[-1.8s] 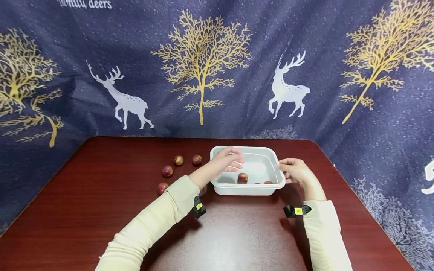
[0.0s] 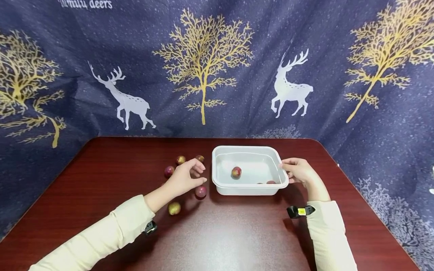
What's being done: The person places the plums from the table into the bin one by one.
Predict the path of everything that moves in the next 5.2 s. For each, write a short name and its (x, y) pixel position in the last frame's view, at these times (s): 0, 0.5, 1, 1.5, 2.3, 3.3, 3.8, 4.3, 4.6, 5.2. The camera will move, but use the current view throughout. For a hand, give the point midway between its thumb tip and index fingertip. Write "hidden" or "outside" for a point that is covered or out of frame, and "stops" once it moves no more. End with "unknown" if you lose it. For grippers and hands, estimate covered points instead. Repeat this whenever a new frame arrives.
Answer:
dark red plum: (201, 191) (201, 191) (202, 190) (203, 189) (201, 186) (194, 176) (201, 167) (207, 163) (213, 161) (225, 159)
left hand: (203, 176) (203, 185) (204, 191) (205, 192) (204, 186) (195, 172) (201, 164) (207, 159) (213, 157) (225, 155)

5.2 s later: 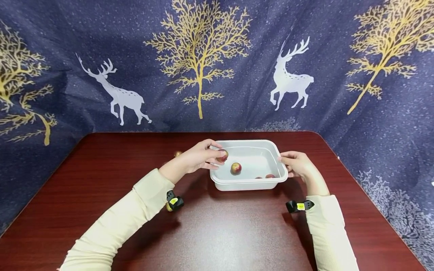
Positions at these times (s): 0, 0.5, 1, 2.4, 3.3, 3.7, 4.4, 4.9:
dark red plum: (222, 155) (228, 156) (237, 162) (245, 169) (260, 173) stops
left hand: (222, 151) (229, 151) (239, 159) (247, 166) (247, 166) (247, 163) (241, 160) (234, 160)

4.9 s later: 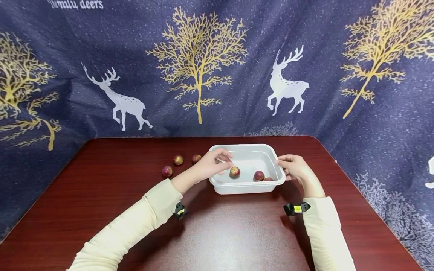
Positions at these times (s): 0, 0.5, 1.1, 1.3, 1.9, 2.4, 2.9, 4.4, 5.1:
yellow and red plum: hidden (171, 208) (171, 208) (171, 208) (171, 208) (171, 208) (171, 208) (175, 203) (178, 200)
left hand: (232, 162) (222, 167) (206, 179) (201, 181) (190, 202) (179, 211) (172, 214) (178, 208) (183, 203)

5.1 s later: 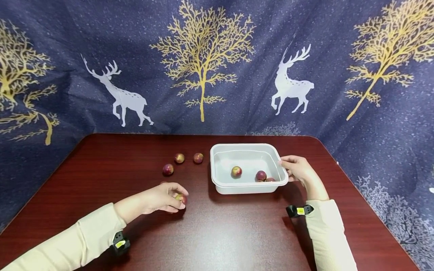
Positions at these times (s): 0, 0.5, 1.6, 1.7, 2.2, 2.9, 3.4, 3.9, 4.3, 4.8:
yellow and red plum: (181, 200) (184, 199) (193, 181) (195, 178) (203, 166) (223, 157) (230, 158) (235, 155) stops
left hand: (185, 202) (188, 200) (196, 179) (197, 176) (205, 163) (222, 154) (230, 156) (235, 153) (238, 153) (240, 152)

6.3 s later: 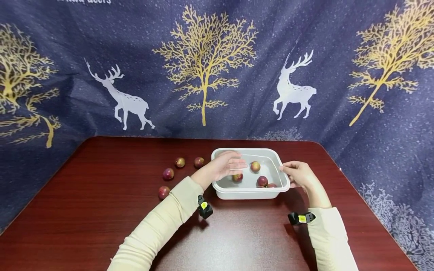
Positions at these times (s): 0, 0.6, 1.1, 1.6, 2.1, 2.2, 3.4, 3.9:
left hand: (240, 156) (236, 149) (229, 151) (218, 149) (197, 146) (193, 146) (169, 153) (165, 160)

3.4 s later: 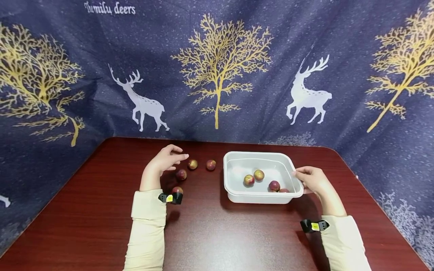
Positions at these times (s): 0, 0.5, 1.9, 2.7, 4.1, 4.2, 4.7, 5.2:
dark purple plum: (181, 175) (181, 175) (183, 174) (184, 163) (201, 154) (204, 154) (217, 154) (228, 158)
left hand: (183, 154) (179, 161) (185, 174) (185, 161) (200, 151) (203, 151) (218, 150) (229, 154)

